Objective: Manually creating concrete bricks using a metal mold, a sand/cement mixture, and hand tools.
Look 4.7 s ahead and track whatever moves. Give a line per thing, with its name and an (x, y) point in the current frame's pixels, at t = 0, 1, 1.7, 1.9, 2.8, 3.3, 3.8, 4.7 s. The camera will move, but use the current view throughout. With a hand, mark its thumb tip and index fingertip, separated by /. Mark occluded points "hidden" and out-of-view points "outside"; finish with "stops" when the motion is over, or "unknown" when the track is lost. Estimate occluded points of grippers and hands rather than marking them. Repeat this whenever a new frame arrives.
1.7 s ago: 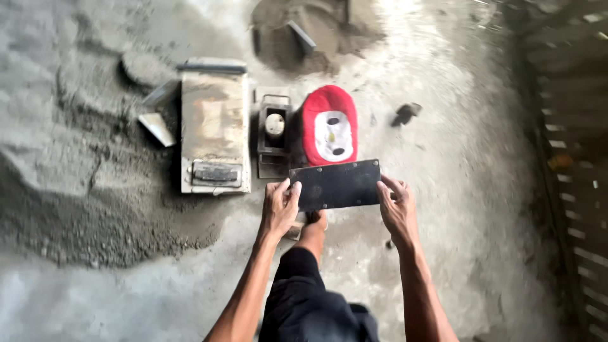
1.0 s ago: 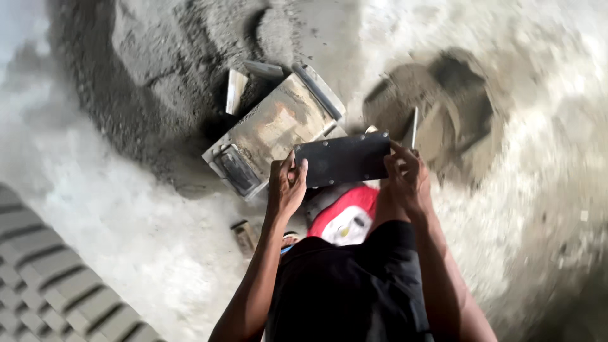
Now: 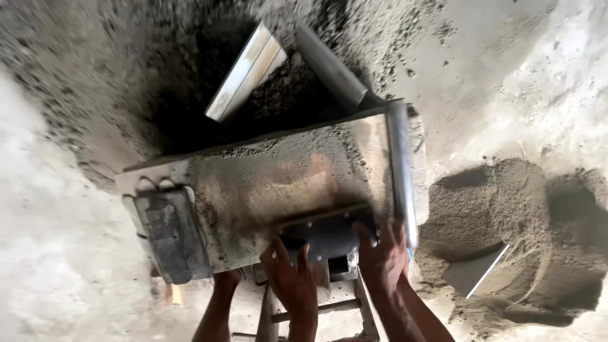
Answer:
black riveted base plate: (326, 236) (292, 204) (292, 204) (292, 204) (292, 204) hidden hidden hidden
metal brick mold with handles: (321, 267) (321, 267) (321, 267) (310, 258) (298, 201) (300, 185) stops
small rust-stained metal scraper: (245, 72) (245, 72) (245, 72) (245, 72) (245, 72) (243, 46) (199, 23) (216, 51)
small gray metal scraper: (331, 66) (331, 66) (331, 66) (331, 66) (331, 66) (327, 40) (313, 29) (327, 33)
left hand: (312, 238)/(272, 222) (265, 238)/(225, 224) (247, 252)/(245, 247) (255, 254)/(254, 249) (183, 201)/(196, 208) (233, 61)/(230, 61) (186, 47)/(184, 50) (226, 94)/(218, 75)
right hand: (354, 225)/(374, 214) (344, 206)/(369, 186) (373, 222)/(373, 216) (365, 232)/(363, 232) (401, 167)/(395, 172) (345, 56)/(351, 51) (343, 42)/(347, 33) (335, 59)/(326, 70)

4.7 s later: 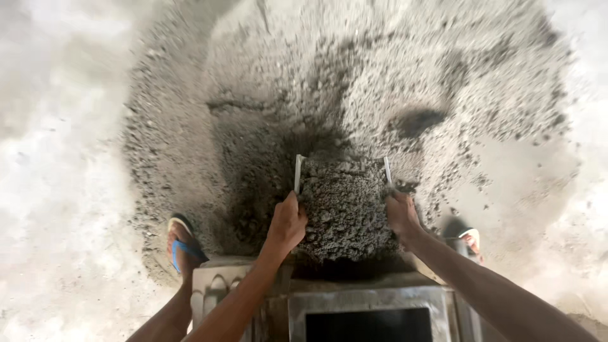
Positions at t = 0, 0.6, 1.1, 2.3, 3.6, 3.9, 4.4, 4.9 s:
small rust-stained metal scraper: (298, 179) (324, 221) (354, 272) outside (335, 329) outside outside (332, 182)
small gray metal scraper: (388, 177) (468, 230) (432, 324) outside (387, 325) outside outside (358, 180)
left hand: (297, 211)/(293, 195) (317, 275)/(309, 247) (320, 293)/(323, 285) outside outside/(323, 324) (333, 337)/(348, 316) outside (312, 209)/(311, 201)
right hand: (393, 196)/(381, 203) (444, 269)/(440, 276) outside/(470, 336) outside outside/(404, 333) outside outside (372, 188)/(377, 162)

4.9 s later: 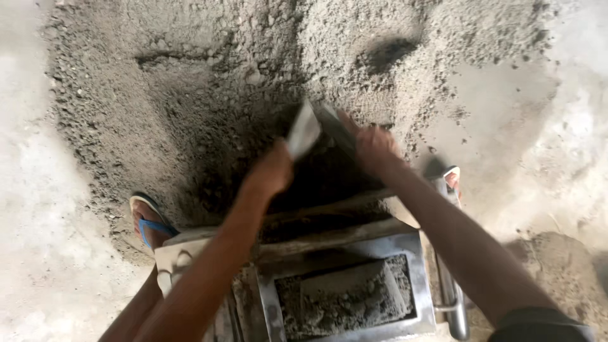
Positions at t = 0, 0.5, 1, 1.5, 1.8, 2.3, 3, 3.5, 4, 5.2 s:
metal brick mold with handles: (344, 296) (352, 280) (355, 260) stops
small rust-stained metal scraper: (302, 133) (306, 150) stops
small gray metal scraper: (334, 128) (365, 127) stops
wooden press block with handle: outside outside outside outside outside (356, 294) (374, 268) (361, 269) (359, 264) (354, 273)
dark metal pipe: (447, 261) (447, 261) (447, 261) (448, 249) (448, 243) (449, 235) (600, 296) outside outside outside
left hand: (286, 167)/(284, 158) (251, 257)/(253, 255) outside/(29, 333) outside/(177, 337) outside outside/(369, 294) (410, 295)/(395, 266) (333, 320)/(316, 251) (327, 311)/(315, 253) (321, 312)/(313, 256)
right hand: (350, 135)/(354, 104) (447, 226)/(442, 228) outside outside outside (430, 227)/(450, 206) (601, 290)/(564, 262) outside outside outside

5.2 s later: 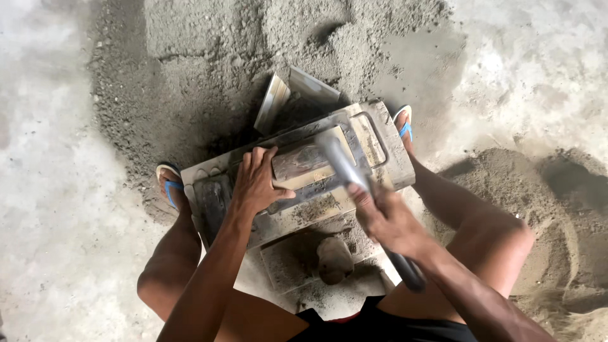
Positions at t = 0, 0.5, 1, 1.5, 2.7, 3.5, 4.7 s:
wooden press block with handle: (306, 163) (309, 163) (306, 155) (126, 233) hidden hidden hidden
dark metal pipe: (371, 209) (386, 183) (370, 131) stops
wide metal scraper plate: hidden hidden hidden hidden hidden (473, 298) (459, 130)
left hand: (289, 194)/(275, 151) (329, 182)/(312, 142) (322, 172)/(313, 144) (138, 250)/(83, 235) (335, 176)/(297, 158) (564, 250)/(533, 255) (321, 119)/(320, 101)
right hand: (353, 190)/(347, 203) (370, 153)/(368, 178) (347, 156)/(329, 137) (135, 250)/(88, 228) (330, 175)/(311, 158) (464, 294)/(468, 293) (454, 150)/(458, 146)

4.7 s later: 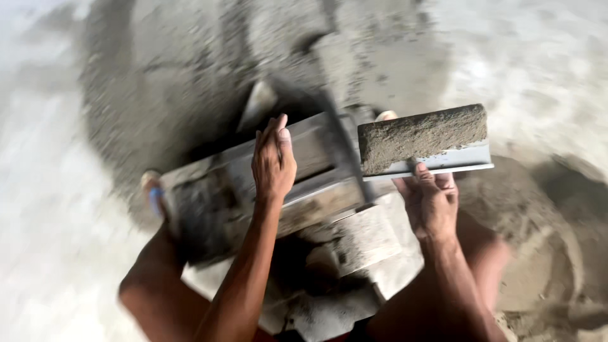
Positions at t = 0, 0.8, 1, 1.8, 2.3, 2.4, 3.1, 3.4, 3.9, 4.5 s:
wide metal scraper plate: (425, 143) (255, 187) (296, 167) (297, 136) (304, 157) (295, 168) (315, 139) (324, 152) (262, 186) (599, 178)
left hand: (282, 131)/(284, 114) (200, 178)/(196, 155) (237, 167)/(233, 146) (249, 171)/(242, 151) (247, 168)/(241, 146) (248, 170)/(242, 148) (251, 170)/(245, 149) (250, 169)/(242, 148) (249, 172)/(235, 150) (526, 155)/(529, 141)
right hand: (421, 164)/(425, 159) (255, 186)/(273, 151) (298, 164)/(323, 131) (296, 130)/(296, 117) (308, 168)/(332, 149) (293, 173)/(323, 154) (339, 135)/(348, 122) (361, 128)/(369, 117) (270, 196)/(276, 202) (589, 214)/(607, 197)

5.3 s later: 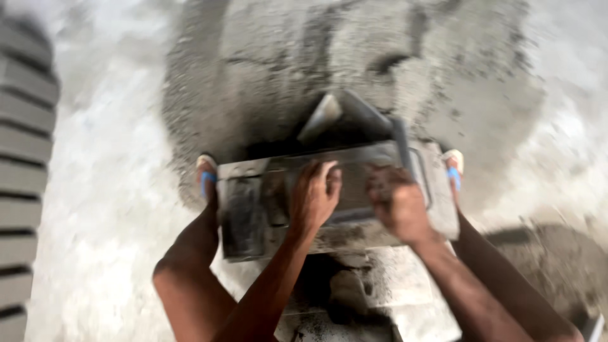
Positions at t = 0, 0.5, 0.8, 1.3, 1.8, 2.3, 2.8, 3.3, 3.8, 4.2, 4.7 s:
metal brick mold with handles: (348, 182) (348, 182) (348, 182) (348, 182) (348, 182) (348, 182) (348, 182) (348, 182) (348, 182) (353, 197) (349, 190)
dark metal pipe: (404, 161) (404, 161) (404, 161) (408, 184) (419, 220) (381, 230) (372, 215) (372, 237) (371, 233) (455, 205) (428, 177)
dark press lid with handle: (242, 217) (241, 219) (273, 196) (351, 187) (348, 183) (343, 192) (343, 188) (349, 192) stops
left hand: (336, 172)/(335, 163) (253, 207)/(228, 211) (288, 201)/(265, 184) (365, 199)/(350, 179) (373, 202)/(353, 174) (342, 217)/(322, 165) (344, 214)/(325, 168) (339, 221)/(323, 174) (343, 217)/(324, 171) (278, 178)/(281, 194) (275, 171)/(277, 183)
right hand: (364, 198)/(360, 190) (275, 208)/(269, 190) (438, 203)/(453, 198) (412, 207)/(423, 202) (432, 209)/(432, 195) (376, 208)/(373, 205) (351, 191)/(356, 222) (353, 198)/(354, 225) (361, 207)/(360, 220) (441, 185)/(453, 191) (414, 154)/(411, 159)

